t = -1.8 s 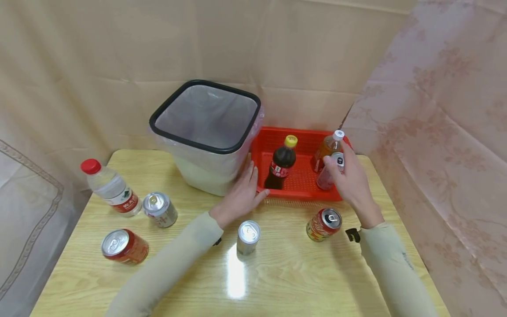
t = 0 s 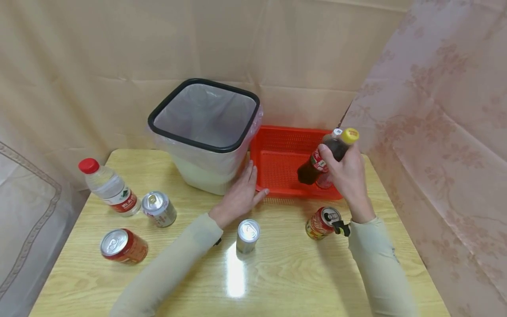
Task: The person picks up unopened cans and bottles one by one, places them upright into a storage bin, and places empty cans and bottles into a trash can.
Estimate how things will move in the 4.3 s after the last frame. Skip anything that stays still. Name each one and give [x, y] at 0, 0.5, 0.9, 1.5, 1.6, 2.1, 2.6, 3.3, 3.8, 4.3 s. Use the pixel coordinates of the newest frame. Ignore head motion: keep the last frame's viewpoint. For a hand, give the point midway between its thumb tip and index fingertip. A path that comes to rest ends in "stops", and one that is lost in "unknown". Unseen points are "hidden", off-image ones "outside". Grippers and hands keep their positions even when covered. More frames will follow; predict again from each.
cola bottle with yellow cap: [324, 158] [342, 165] [344, 166] [342, 170] stops
right hand: [328, 142] [347, 151] [353, 151] [349, 157] [349, 157] [346, 157] [364, 158] [357, 178] stops

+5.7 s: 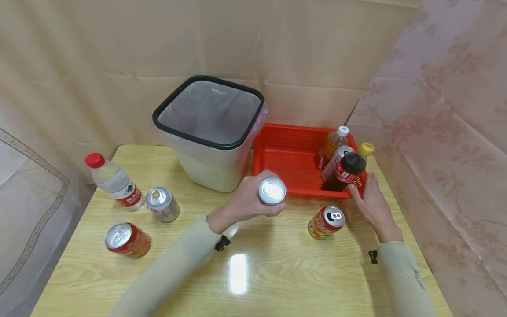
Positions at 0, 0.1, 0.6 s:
small slim orange can: [271, 195] [276, 186] [285, 164]
left hand: [284, 196] [288, 186] [296, 159]

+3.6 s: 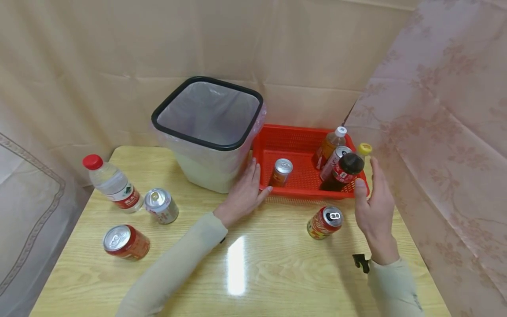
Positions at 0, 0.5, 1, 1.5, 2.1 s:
small slim orange can: [280, 173] [280, 173] [281, 170] [291, 151] [302, 145]
right hand: [364, 167] [300, 159] [281, 166] [294, 143] [307, 137]

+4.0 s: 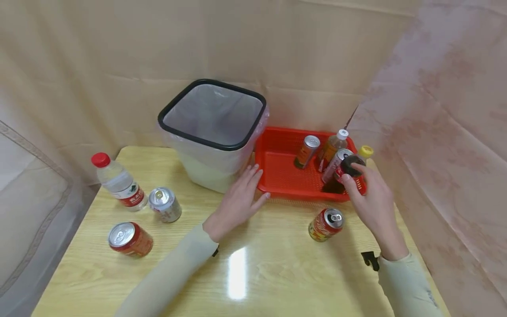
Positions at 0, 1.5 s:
left hand: [265, 182] [179, 120]
right hand: [348, 170] [324, 216]

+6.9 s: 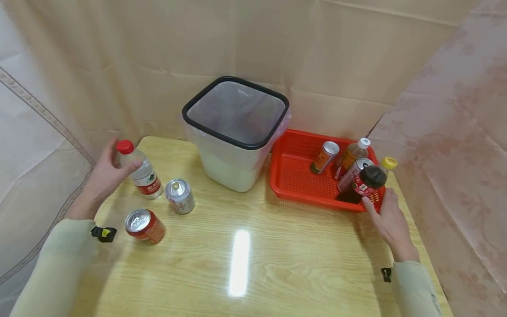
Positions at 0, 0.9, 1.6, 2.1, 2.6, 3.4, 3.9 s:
clear water bottle with red cap: [141, 171] [144, 171] [129, 154] [134, 140] [184, 144] [285, 156] [323, 155]
left hand: [130, 148] [144, 161] [129, 141] [133, 123] [186, 131] [297, 146] [336, 142]

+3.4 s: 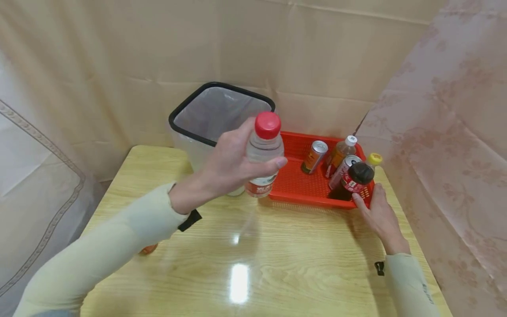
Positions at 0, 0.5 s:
clear water bottle with red cap: [263, 158] [305, 155]
left hand: [279, 147] [319, 142]

